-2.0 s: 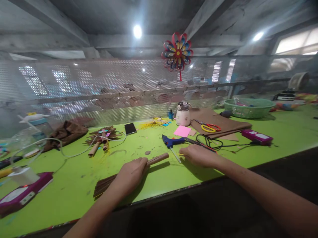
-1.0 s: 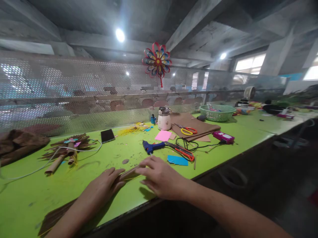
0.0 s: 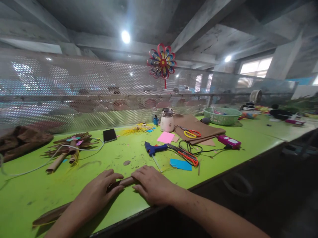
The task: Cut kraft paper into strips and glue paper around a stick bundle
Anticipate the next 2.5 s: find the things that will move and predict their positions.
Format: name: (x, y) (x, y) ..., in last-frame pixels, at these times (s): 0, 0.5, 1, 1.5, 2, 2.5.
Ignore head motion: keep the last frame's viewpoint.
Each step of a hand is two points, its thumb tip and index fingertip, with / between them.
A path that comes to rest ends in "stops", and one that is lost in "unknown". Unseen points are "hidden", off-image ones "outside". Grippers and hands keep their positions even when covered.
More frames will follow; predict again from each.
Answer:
brown paper-wrapped stick bundle: (94, 195) (94, 197) (98, 192) (102, 192) (100, 193) (94, 199)
left hand: (122, 185)/(123, 181) (121, 186)/(122, 187) (123, 185)/(122, 187) (122, 184)/(121, 180) (118, 173)/(118, 173) (123, 170)/(125, 169)
right hand: (134, 190)/(132, 181) (133, 182)/(135, 181) (133, 183)/(137, 181) (136, 166)/(139, 172) (143, 160)/(139, 160) (176, 141)/(174, 143)

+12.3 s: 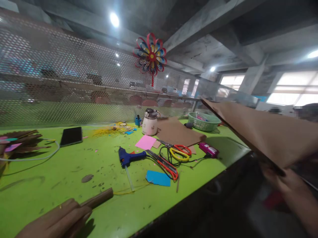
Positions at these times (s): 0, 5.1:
blue hot glue gun: (129, 157) (177, 138)

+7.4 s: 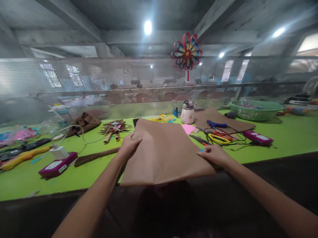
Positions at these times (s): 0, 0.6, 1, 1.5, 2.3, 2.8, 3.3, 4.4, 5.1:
folded kraft paper sheet: (163, 151) (169, 152) (168, 152) (167, 151) (171, 149) (165, 151) (166, 151) (169, 154) (169, 153)
left hand: (143, 139)/(139, 133) (138, 133)/(141, 138) (137, 160)/(131, 149) (134, 166)/(134, 158) (157, 160)/(156, 154) (181, 193)/(186, 166) (179, 190)/(188, 167) (191, 195)/(187, 168) (177, 183)/(178, 168)
right hand: (197, 152)/(207, 158) (204, 150)/(206, 154) (204, 151)/(206, 154) (204, 156)/(203, 148) (209, 161)/(203, 158) (209, 161)/(203, 157) (207, 159)/(206, 156) (195, 189)/(188, 176) (200, 181)/(185, 174)

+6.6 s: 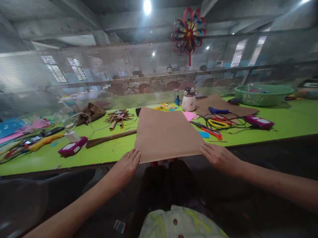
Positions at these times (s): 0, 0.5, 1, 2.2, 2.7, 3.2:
left hand: (129, 166)/(140, 155) (133, 164)/(140, 155) (155, 166)/(159, 159) (122, 166)/(135, 160) (121, 166)/(132, 162) unknown
right hand: (208, 154)/(200, 150) (205, 153)/(202, 149) (169, 162)/(162, 155) (213, 150)/(202, 146) (213, 150)/(202, 148) (206, 126)/(206, 129)

